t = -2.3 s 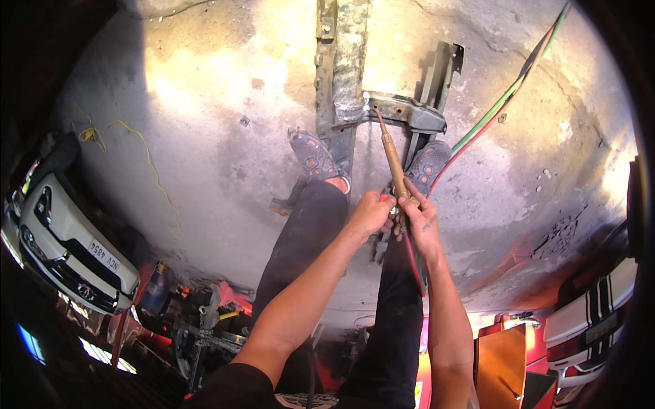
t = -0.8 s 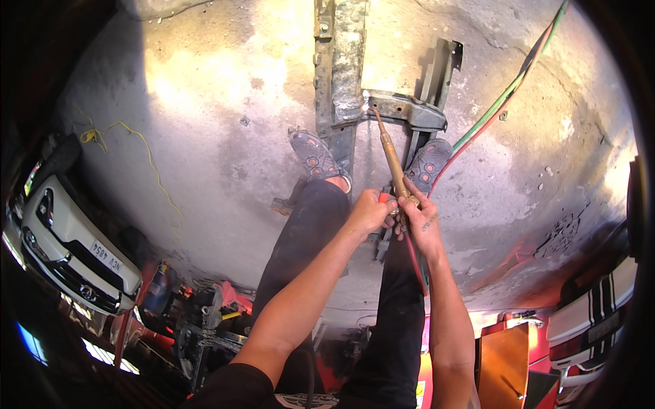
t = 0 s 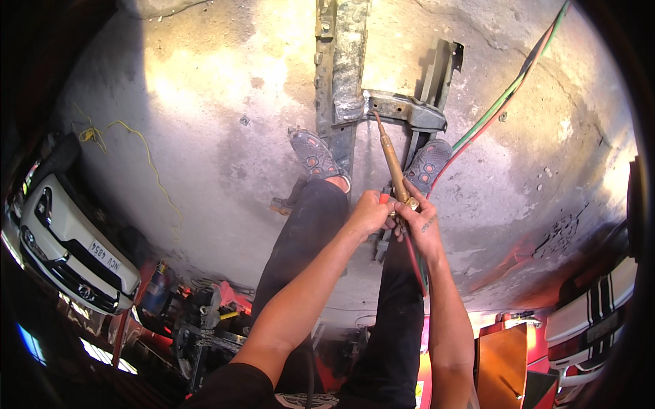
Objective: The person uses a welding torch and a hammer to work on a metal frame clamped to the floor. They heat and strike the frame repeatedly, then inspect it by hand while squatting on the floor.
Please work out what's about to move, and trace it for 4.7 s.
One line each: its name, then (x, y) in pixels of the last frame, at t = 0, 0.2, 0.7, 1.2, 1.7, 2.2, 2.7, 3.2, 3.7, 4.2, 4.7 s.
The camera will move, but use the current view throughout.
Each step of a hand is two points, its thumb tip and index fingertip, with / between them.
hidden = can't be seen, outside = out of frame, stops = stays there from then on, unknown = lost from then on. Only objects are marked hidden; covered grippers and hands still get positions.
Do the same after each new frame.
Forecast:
left hand: (393, 203)/(396, 207) (393, 203)/(394, 207) (395, 202)/(394, 209) (390, 200)/(386, 204) (390, 200)/(387, 204) (390, 200)/(386, 204) (391, 198)/(386, 203) (392, 194)/(389, 198) stops

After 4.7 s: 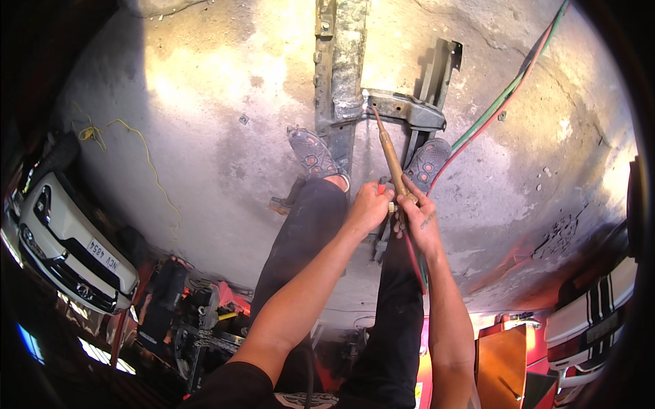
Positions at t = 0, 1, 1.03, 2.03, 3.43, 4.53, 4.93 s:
right hand: (400, 198)/(402, 181) (402, 195)/(403, 177) (401, 195)/(403, 176) (396, 194)/(403, 170) stops

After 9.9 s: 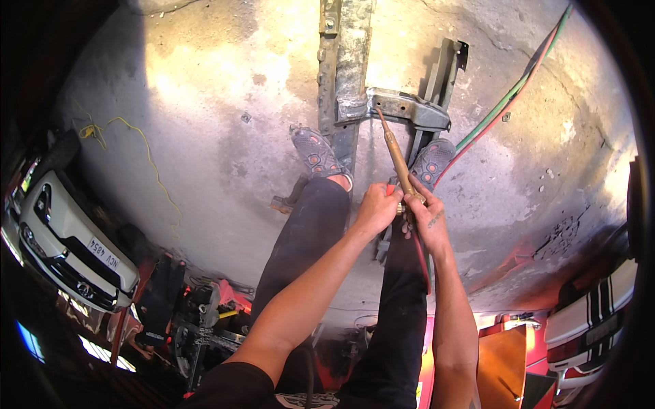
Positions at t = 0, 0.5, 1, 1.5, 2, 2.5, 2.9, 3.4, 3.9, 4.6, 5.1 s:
brass welding torch: (398, 163) (400, 163) (400, 162) (399, 162) (400, 159) (402, 155) (403, 155) (404, 155) (408, 151) (426, 148) (410, 149)
orange-red lighter: (390, 187) (392, 188) (391, 188) (392, 188) (393, 188) (364, 166) (376, 168) (353, 162) (282, 150) (286, 154) (286, 154)
left hand: (398, 191)/(394, 199) (400, 191)/(396, 198) (399, 191)/(394, 198) (399, 191)/(397, 199) (400, 189)/(397, 192) (373, 161)/(371, 164) (384, 164)/(384, 177) (360, 157)/(362, 165) (287, 153)/(284, 154) (300, 182)/(304, 182) (284, 229)/(275, 219)
right hand: (408, 196)/(409, 179) (408, 197)/(409, 180) (408, 197)/(409, 180) (407, 196)/(410, 179) (411, 194)/(412, 178) (414, 191)/(415, 174) (409, 199)/(416, 173) (410, 196)/(416, 170) (421, 195)/(429, 167) (438, 191)/(450, 161) (423, 195)/(430, 166)

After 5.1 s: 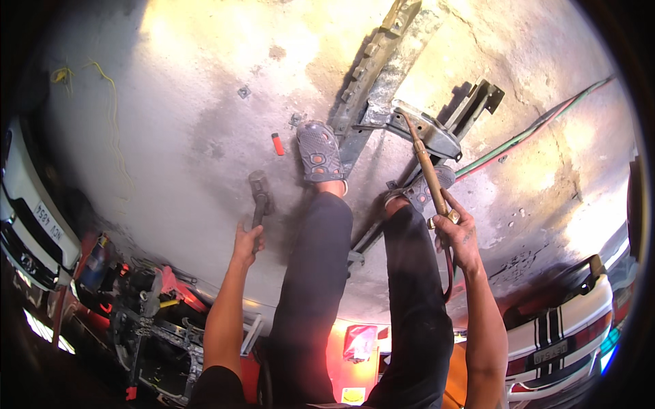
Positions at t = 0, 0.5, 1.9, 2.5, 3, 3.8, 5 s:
brass welding torch: (429, 172) (423, 174) (419, 177) (418, 177) (414, 178) (409, 186) (409, 186)
rusty hammer with black handle: (260, 202) (352, 165) (383, 162) (398, 148) (404, 152) stops
left hand: (260, 227)/(248, 214) (288, 228)/(288, 182) (318, 174)/(312, 166) (328, 159)/(315, 145) (322, 150)/(320, 136) (323, 153)/(320, 140) (326, 157)/(324, 145)
right hand: (436, 219)/(441, 192) (424, 217)/(427, 191) (418, 222)/(423, 195) (414, 225)/(418, 197) (411, 227)/(415, 199) (405, 234)/(408, 207) (405, 233)/(409, 206)

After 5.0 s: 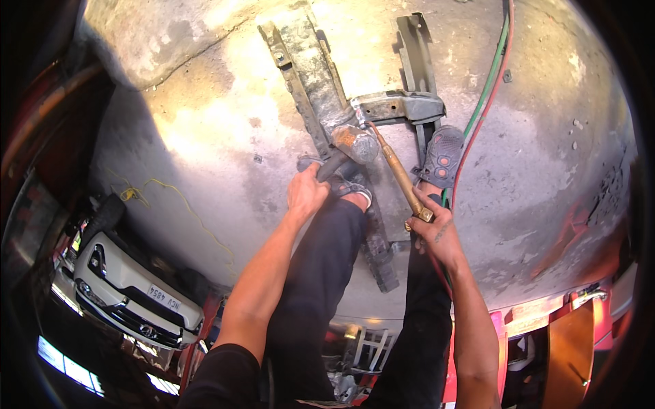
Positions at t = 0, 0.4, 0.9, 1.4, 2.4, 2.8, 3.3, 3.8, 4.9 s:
rusty hammer with black handle: (343, 156) (346, 160) (442, 224) (316, 181) (337, 182) (339, 176) (334, 166) (333, 167) (343, 172)
left hand: (322, 184)/(319, 174) (321, 186)/(317, 174) (382, 212)/(379, 199) (285, 203)/(285, 196) (305, 204)/(306, 193) (312, 202)/(310, 190) (311, 194)/(307, 185) (310, 194)/(308, 184) (316, 200)/(313, 188)

